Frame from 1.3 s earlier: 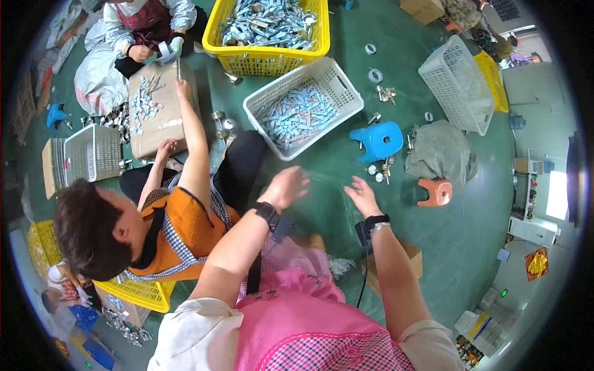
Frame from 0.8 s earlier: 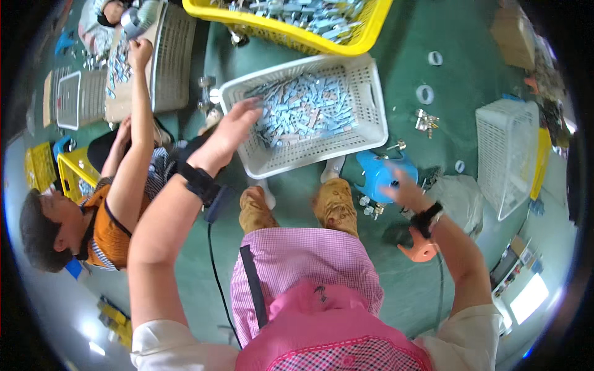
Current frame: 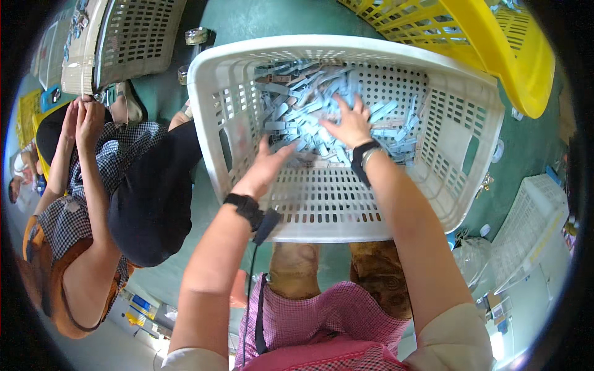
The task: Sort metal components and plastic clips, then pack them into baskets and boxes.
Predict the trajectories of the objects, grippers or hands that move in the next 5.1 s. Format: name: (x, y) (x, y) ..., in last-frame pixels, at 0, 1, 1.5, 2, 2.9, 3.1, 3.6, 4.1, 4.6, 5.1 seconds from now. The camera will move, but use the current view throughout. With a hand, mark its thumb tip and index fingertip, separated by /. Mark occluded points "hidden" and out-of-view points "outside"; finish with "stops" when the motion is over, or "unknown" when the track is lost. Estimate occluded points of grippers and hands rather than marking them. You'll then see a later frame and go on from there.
bunch of light blue plastic clips: (314, 122) (294, 114) (327, 119) (277, 369) (101, 312) (87, 295) (58, 246) (57, 203) (63, 192) (62, 193)
left hand: (296, 146)/(268, 135) (293, 118)/(295, 120) (320, 145)/(309, 122) outside/(254, 370) (102, 326)/(101, 318) (87, 307)/(87, 300) (58, 258)/(60, 252) (52, 213)/(56, 208) (58, 201)/(62, 196) (60, 204)/(61, 198)
right hand: (324, 120)/(340, 93) (298, 126)/(310, 106) (330, 132)/(339, 116) outside (103, 320)/(97, 313) (88, 301)/(83, 294) (59, 253)/(57, 247) (57, 208)/(58, 204) (62, 197)/(64, 192) (61, 197)/(61, 190)

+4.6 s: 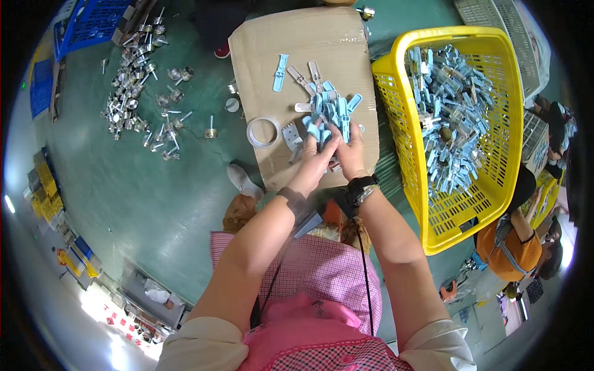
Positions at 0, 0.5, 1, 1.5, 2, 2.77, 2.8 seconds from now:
left hand: (334, 136)/(323, 122) (331, 148)/(315, 125) (244, 280)/(240, 270) (237, 306)/(239, 297) (206, 218)/(205, 209) (233, 226)/(229, 221) (233, 230)/(229, 226)
right hand: (332, 129)/(340, 122) (342, 133)/(349, 115) (363, 266)/(368, 254) (352, 295)/(357, 288) (374, 229)/(373, 219) (352, 227)/(350, 224) (352, 230)/(350, 228)

